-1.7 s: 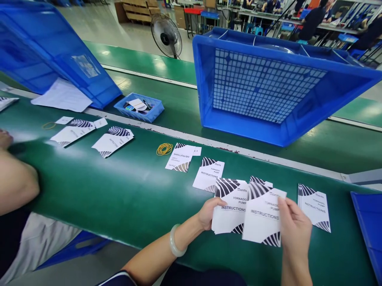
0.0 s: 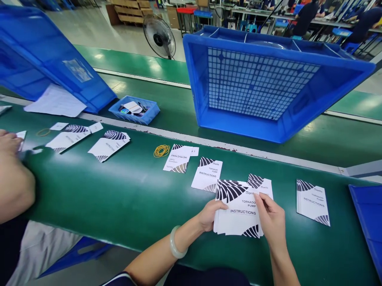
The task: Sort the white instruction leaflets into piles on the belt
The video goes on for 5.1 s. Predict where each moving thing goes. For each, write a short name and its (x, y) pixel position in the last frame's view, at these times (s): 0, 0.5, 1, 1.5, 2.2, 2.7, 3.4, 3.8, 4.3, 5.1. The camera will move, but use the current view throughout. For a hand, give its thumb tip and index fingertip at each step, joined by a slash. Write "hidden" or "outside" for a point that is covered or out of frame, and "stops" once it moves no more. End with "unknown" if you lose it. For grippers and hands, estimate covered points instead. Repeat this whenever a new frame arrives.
stack of white instruction leaflets: (228, 207) (231, 203) (227, 206) (227, 206) (225, 205) (224, 203) (228, 197) (223, 195) (231, 208) (227, 204)
white instruction leaflet: (242, 211) (260, 208) hidden hidden hidden hidden hidden hidden hidden hidden
white instruction leaflet: hidden hidden (240, 208) (243, 212) (243, 214) (244, 216) (260, 221) (260, 221) hidden hidden
white instruction leaflet: hidden hidden hidden hidden hidden hidden (235, 202) (269, 198) (263, 198) hidden
left hand: (229, 208)/(234, 207) (225, 202)/(234, 199) (227, 208)/(235, 205) (228, 208)/(235, 206) (230, 200)/(235, 202) (230, 201)/(234, 198) (224, 191)/(227, 189) (219, 192)/(234, 184) (228, 207)/(238, 206) (229, 200)/(233, 196)
right hand: (256, 198)/(253, 196) (263, 194)/(264, 187) (254, 198)/(252, 197) (254, 200)/(250, 197) (257, 197)/(253, 198) (255, 197)/(251, 198) (256, 200)/(252, 194) (277, 199)/(276, 194) (248, 198)/(247, 203) (259, 200)/(260, 206)

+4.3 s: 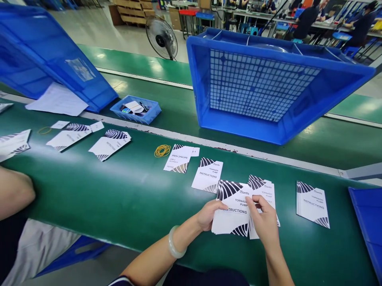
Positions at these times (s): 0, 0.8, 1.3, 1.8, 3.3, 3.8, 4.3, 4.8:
stack of white instruction leaflets: (231, 208) (227, 205) (228, 197) (229, 199) (232, 199) (232, 207) (228, 206) (228, 200)
white instruction leaflet: hidden (244, 211) (265, 206) (264, 200) hidden hidden hidden hidden
white instruction leaflet: hidden hidden hidden (238, 201) (261, 202) hidden hidden hidden
white instruction leaflet: hidden hidden hidden hidden hidden (236, 209) (237, 210) (253, 201)
left hand: (228, 208)/(238, 207) (229, 201)/(233, 197) (222, 193)/(225, 190) (224, 193)/(227, 190) (229, 192)/(233, 191) (233, 199)/(239, 200) (227, 196)/(237, 202) (224, 190)/(230, 197)
right hand: (248, 199)/(247, 204) (259, 201)/(260, 207) (286, 200)/(283, 203) (253, 202)/(251, 200) (268, 201)/(269, 194) (249, 199)/(250, 206) (254, 200)/(252, 207) (272, 200)/(268, 201)

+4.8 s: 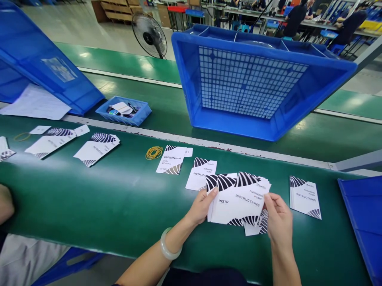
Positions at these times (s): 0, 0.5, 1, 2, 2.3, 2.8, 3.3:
stack of white instruction leaflets: (222, 199) (227, 199) (221, 201) (219, 193) (233, 209) hidden hidden
pile of white instruction leaflets: (257, 214) (257, 214) (257, 214) (257, 214) (257, 214) (256, 206) (234, 239)
white instruction leaflet: (248, 199) (258, 195) hidden hidden hidden hidden hidden
white instruction leaflet: hidden (231, 200) (243, 202) (252, 198) hidden hidden hidden
left hand: (218, 189)/(224, 196) (219, 189)/(227, 194) (221, 194)/(227, 195) (215, 184)/(221, 185) (229, 200)/(231, 212) (230, 198)/(235, 209) outside
right hand: (265, 196)/(262, 197) (246, 193)/(247, 191) (255, 195)/(249, 195) (265, 194)/(271, 187) (248, 199)/(245, 189) (259, 185)/(260, 174) (240, 206)/(242, 200)

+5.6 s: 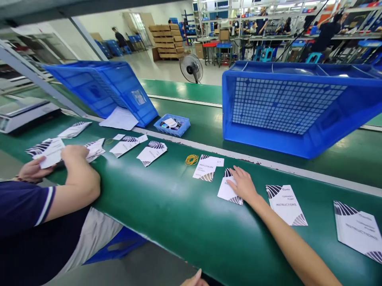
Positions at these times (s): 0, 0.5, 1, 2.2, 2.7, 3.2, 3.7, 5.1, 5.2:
stack of white instruction leaflets: (232, 187) (189, 278) (196, 259) (227, 190) (228, 189) (226, 192) (227, 189) (233, 192) (235, 192)
pile of white instruction leaflets: (286, 205) (286, 205) (303, 206) (298, 198) stops
white instruction leaflet: hidden hidden hidden hidden hidden (244, 181) (245, 208) stops
right hand: (229, 179)/(230, 169) (183, 285)/(184, 251) (281, 197)/(277, 185) (263, 184)/(260, 182) (252, 185)/(253, 179) (258, 188)/(256, 188) (253, 192)/(253, 184) (246, 197)/(241, 191) (252, 195)/(245, 191)

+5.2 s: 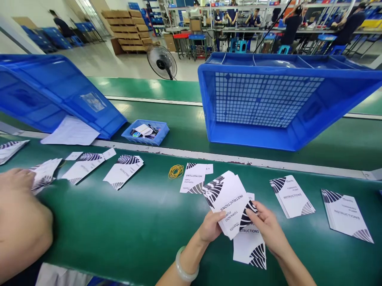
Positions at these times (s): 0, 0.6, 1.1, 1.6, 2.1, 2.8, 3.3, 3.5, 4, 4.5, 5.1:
stack of white instruction leaflets: (230, 204) (249, 249) (244, 239) (226, 209) (226, 210) (221, 208) (227, 210) (235, 213) (246, 249) (234, 230) (224, 215)
white instruction leaflet: hidden hidden (250, 231) (270, 234) (256, 241) hidden hidden hidden hidden hidden hidden
white instruction leaflet: hidden hidden hidden hidden hidden (267, 233) (255, 247) (255, 247) hidden hidden hidden
white instruction leaflet: hidden hidden hidden hidden hidden hidden hidden hidden hidden (251, 238) (276, 244)
left hand: (222, 210)/(235, 199) (243, 245)/(275, 252) (244, 234)/(265, 232) (219, 200)/(238, 197) (221, 205)/(239, 199) (213, 200)/(230, 192) (226, 212)/(237, 193) (202, 204)/(239, 197) (246, 250)/(272, 251) unknown
right hand: (250, 209)/(241, 203) (264, 216)/(255, 210) (264, 206)/(263, 207) (286, 211)/(284, 211) (265, 206)/(262, 201) (280, 210)/(278, 211) (246, 220)/(240, 213) (252, 221)/(243, 214) (263, 224)/(256, 215) (258, 210)/(259, 208) (279, 210)/(275, 214)

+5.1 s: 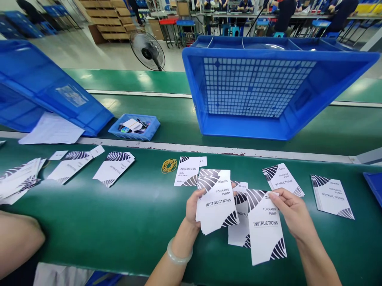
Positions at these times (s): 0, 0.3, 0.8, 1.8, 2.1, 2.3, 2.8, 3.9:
stack of white instruction leaflets: (217, 203) (219, 204) (223, 210) (220, 203) (221, 207) (213, 199) (214, 198) (198, 184)
white instruction leaflet: (266, 226) (251, 226) (251, 226) hidden hidden hidden hidden hidden
white instruction leaflet: hidden hidden (240, 209) (238, 198) hidden hidden hidden hidden
white instruction leaflet: hidden hidden hidden hidden (231, 203) (241, 196) (236, 196) (236, 196)
left hand: (208, 190)/(230, 185) (211, 196)/(229, 190) (221, 203)/(227, 201) (212, 196)/(229, 189) (218, 203)/(229, 198) (210, 196)/(224, 189) (206, 194)/(223, 182) (192, 181)/(196, 179)
right hand: (269, 195)/(266, 199) (254, 196)/(253, 190) (252, 195)/(253, 198) (237, 192)/(236, 180) (237, 190)/(236, 184) (249, 185)/(247, 181) (234, 191)/(242, 172) (259, 180)/(257, 181)

